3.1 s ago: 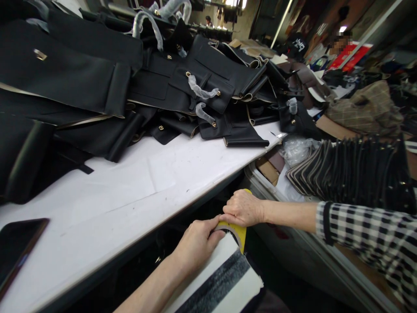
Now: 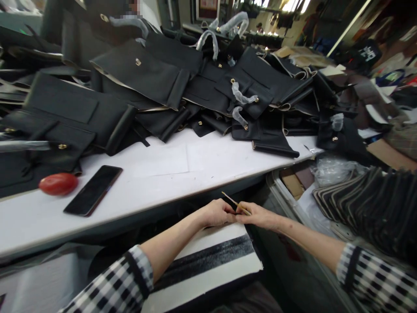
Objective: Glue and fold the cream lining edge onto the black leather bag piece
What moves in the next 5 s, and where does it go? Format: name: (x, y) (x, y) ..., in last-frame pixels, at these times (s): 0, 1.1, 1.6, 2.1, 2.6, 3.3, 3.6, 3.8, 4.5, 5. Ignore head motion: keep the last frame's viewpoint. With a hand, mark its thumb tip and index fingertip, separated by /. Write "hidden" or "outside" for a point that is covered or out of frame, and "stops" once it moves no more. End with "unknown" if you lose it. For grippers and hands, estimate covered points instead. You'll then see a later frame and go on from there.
yellow notched scraper tool: (242, 210) (164, 231) (148, 234) (146, 236) (145, 237) (143, 238) (144, 237) (145, 237) (147, 238) (154, 251)
black leather bag with cream lining: (199, 263) hidden hidden (197, 255) (174, 268) (174, 266) (170, 267) (171, 267) (169, 267) (165, 275)
right hand: (238, 216)/(241, 215) (136, 227)/(163, 222) (111, 243)/(143, 227) (108, 248)/(141, 228) (106, 246)/(140, 229) (103, 256)/(136, 233) (105, 258)/(138, 233) (106, 257)/(139, 232) (114, 254)/(143, 231) (121, 257)/(151, 242)

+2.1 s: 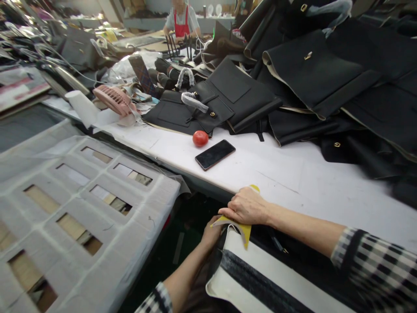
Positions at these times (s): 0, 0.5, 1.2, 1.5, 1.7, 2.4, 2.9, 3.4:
yellow notched scraper tool: (244, 225) (243, 225) (242, 225) (243, 226) (244, 226) (245, 228) (249, 246) (267, 236)
black leather bag with cream lining: (277, 290) (274, 291) (273, 287) (274, 288) (274, 288) (270, 285) (274, 295) (276, 297)
left hand: (222, 214)/(224, 218) (229, 239)/(213, 215) (229, 240)/(219, 221) (230, 240)/(227, 225) (229, 240)/(227, 228) (227, 237)/(227, 230) (222, 230)/(232, 233) (227, 231)/(233, 223)
right hand: (219, 210)/(236, 212) (219, 209)/(235, 212) (216, 214)/(232, 213) (217, 217)/(234, 214) (218, 217)/(235, 214) (221, 219)/(237, 217) (226, 226)/(242, 233) (248, 210)/(262, 233)

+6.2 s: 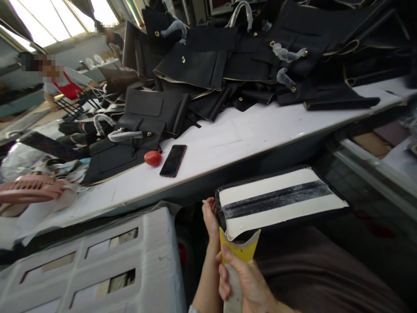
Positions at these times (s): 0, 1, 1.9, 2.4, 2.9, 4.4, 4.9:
yellow notched scraper tool: (237, 259) (243, 259) hidden hidden (300, 122) (282, 122) (282, 122)
left hand: (201, 200)/(213, 193) (222, 189)/(224, 182) (228, 187)/(223, 181) (244, 186)/(234, 171) (249, 219)/(225, 188) unknown
right hand: (224, 247)/(219, 261) (230, 237)/(224, 256) unknown

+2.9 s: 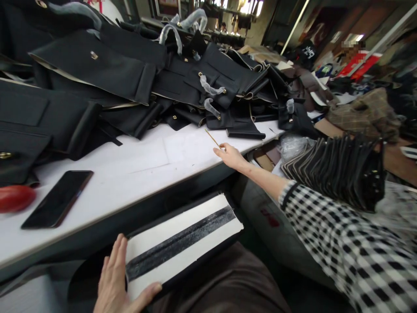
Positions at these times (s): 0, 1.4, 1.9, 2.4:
yellow notched scraper tool: (220, 149) (210, 145) stops

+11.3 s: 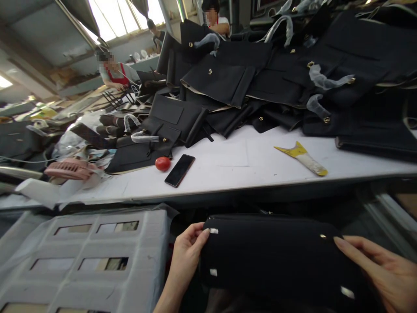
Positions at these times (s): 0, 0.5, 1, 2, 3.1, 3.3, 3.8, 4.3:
black leather bag with cream lining: (261, 217) (257, 249) (263, 251) (258, 256) (256, 256) (254, 254) stops
black base panel with metal studs: (277, 259) (281, 183) (283, 145) stops
left hand: (208, 230)/(209, 228) (207, 215)/(211, 215) (208, 221)/(207, 219) (202, 223)/(204, 224) (202, 234)/(208, 226) (200, 234)/(206, 224) (200, 227)/(206, 226) (203, 223)/(204, 220)

